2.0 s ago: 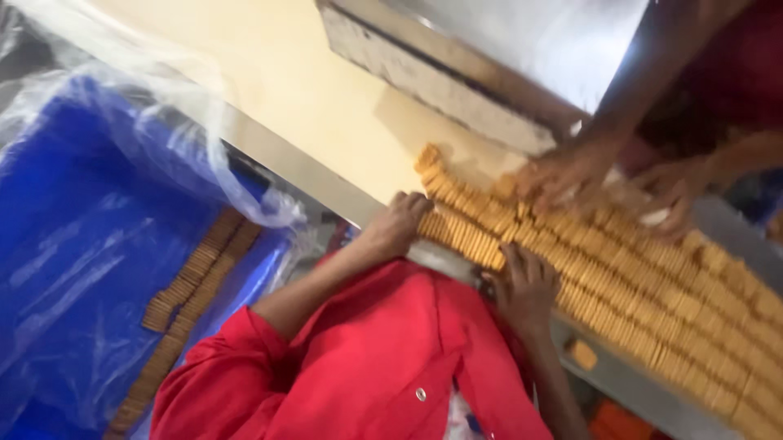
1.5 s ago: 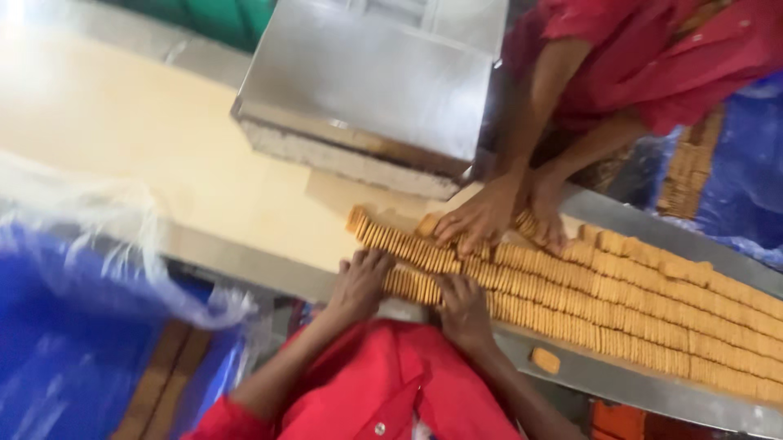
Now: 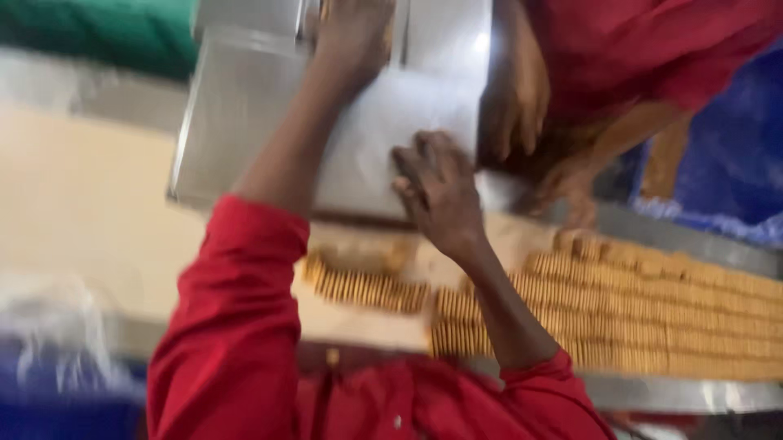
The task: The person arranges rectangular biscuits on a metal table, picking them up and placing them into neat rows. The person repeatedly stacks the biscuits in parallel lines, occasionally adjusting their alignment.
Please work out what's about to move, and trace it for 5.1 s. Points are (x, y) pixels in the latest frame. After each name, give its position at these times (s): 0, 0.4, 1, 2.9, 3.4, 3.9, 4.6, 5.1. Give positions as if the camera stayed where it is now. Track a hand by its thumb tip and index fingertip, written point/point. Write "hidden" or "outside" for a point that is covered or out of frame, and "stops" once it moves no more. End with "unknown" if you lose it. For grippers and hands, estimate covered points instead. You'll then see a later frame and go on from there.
stack of rectangular biscuits: (365, 288) (365, 288) (339, 298) hidden hidden hidden hidden hidden
stack of rectangular biscuits: (471, 339) (471, 339) (471, 339) (471, 339) (424, 345) (397, 354) (303, 88) (361, 47)
right hand: (402, 183)/(406, 152) (479, 282)/(482, 260) (387, 307)/(381, 271) (590, 336)/(584, 331) (475, 367)/(474, 339) (420, 379)/(417, 342) (369, 87)/(379, 35) (440, 108)/(459, 55)

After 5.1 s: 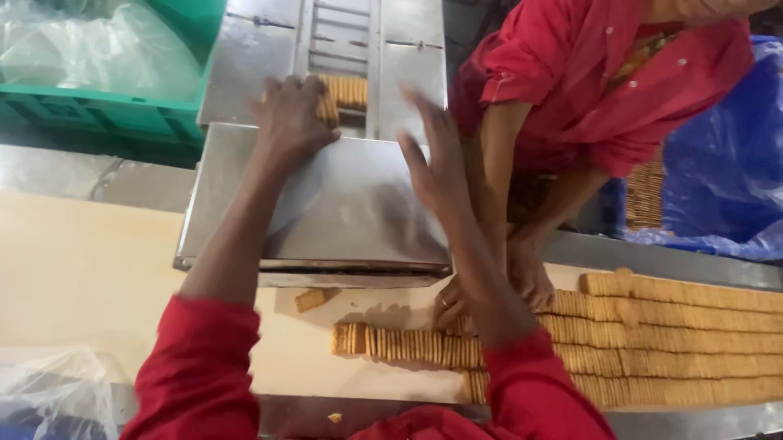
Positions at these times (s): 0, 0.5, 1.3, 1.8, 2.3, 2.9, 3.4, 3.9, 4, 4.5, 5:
stack of rectangular biscuits: (406, 345) (406, 345) (352, 331) (334, 275) (274, 110) (295, 75) hidden hidden hidden hidden hidden
stack of rectangular biscuits: (480, 387) (480, 387) (480, 387) (480, 387) (480, 387) (480, 387) (438, 368) (471, 398) (472, 404) (428, 405) (315, 228)
left hand: (334, 139)/(320, 95) (361, 232)/(362, 211) (314, 358)/(313, 312) (329, 298)/(320, 255) (293, 130)/(271, 94) (351, 106)/(342, 60) (406, 368)/(390, 329) (425, 391)/(424, 353) (428, 410)/(431, 366) (423, 404)/(424, 368) (328, 225)/(321, 186)
right hand: (399, 135)/(407, 93) (515, 330)/(515, 324) (402, 330)/(389, 299) (366, 291)/(356, 247) (322, 110)/(321, 85) (382, 229)/(387, 220) (468, 319)/(471, 297) (508, 396)/(504, 362) (515, 402)/(501, 368) (454, 394)/(437, 354) (390, 234)/(384, 187)

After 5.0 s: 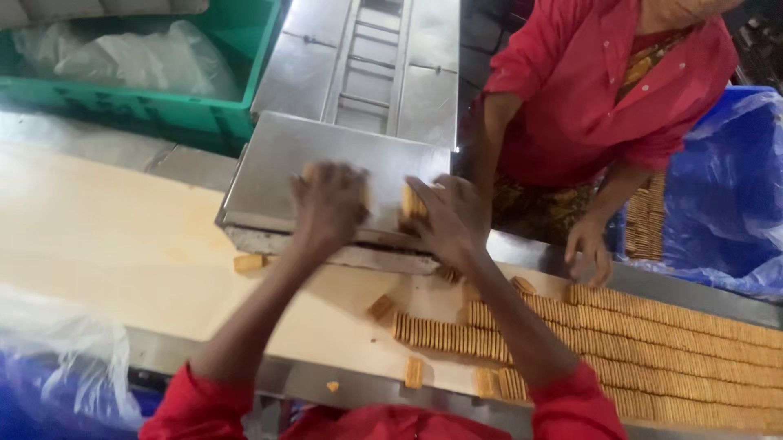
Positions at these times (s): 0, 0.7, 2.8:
stack of rectangular biscuits: (361, 196) (360, 101) hidden
stack of rectangular biscuits: (450, 339) (450, 339) (428, 279)
left hand: (363, 211)/(360, 179) (379, 132)/(377, 109) (375, 279)/(379, 253)
right hand: (412, 224)/(410, 184) (396, 115)/(391, 85) (461, 299)/(463, 268)

